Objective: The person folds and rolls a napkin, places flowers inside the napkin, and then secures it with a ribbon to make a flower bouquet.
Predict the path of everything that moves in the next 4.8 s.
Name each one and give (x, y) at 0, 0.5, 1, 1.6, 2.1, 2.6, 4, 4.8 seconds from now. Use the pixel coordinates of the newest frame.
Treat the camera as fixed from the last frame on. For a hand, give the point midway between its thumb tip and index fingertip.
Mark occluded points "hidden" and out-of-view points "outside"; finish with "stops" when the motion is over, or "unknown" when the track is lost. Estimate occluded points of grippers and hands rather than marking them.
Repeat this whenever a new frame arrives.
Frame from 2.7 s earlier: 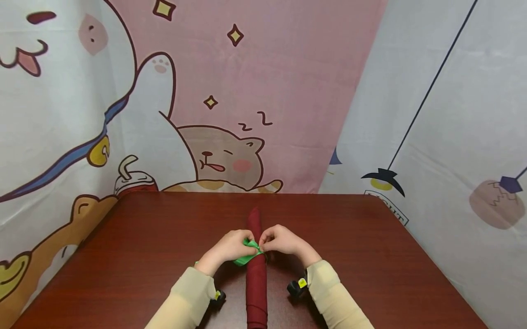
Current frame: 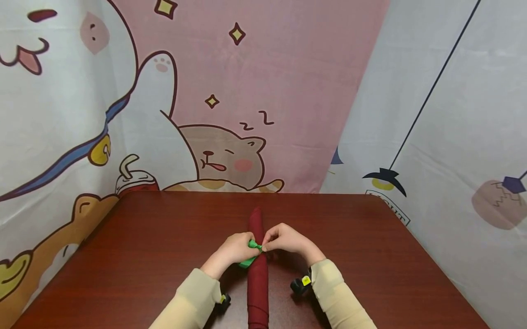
left hand: (260, 251) (260, 249) (260, 249) (258, 249) (252, 243) (244, 245) (219, 257) (208, 257)
right hand: (268, 250) (268, 249) (267, 249) (272, 244) (278, 241) (287, 239) (305, 253) (309, 254)

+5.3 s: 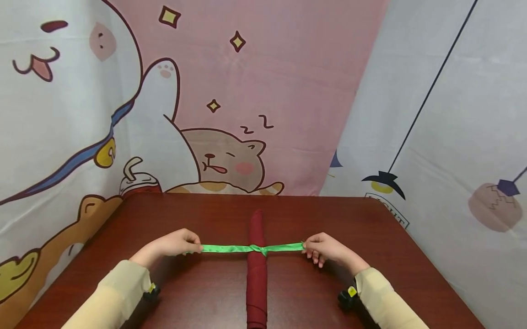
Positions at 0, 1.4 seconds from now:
left hand: (204, 253) (193, 247)

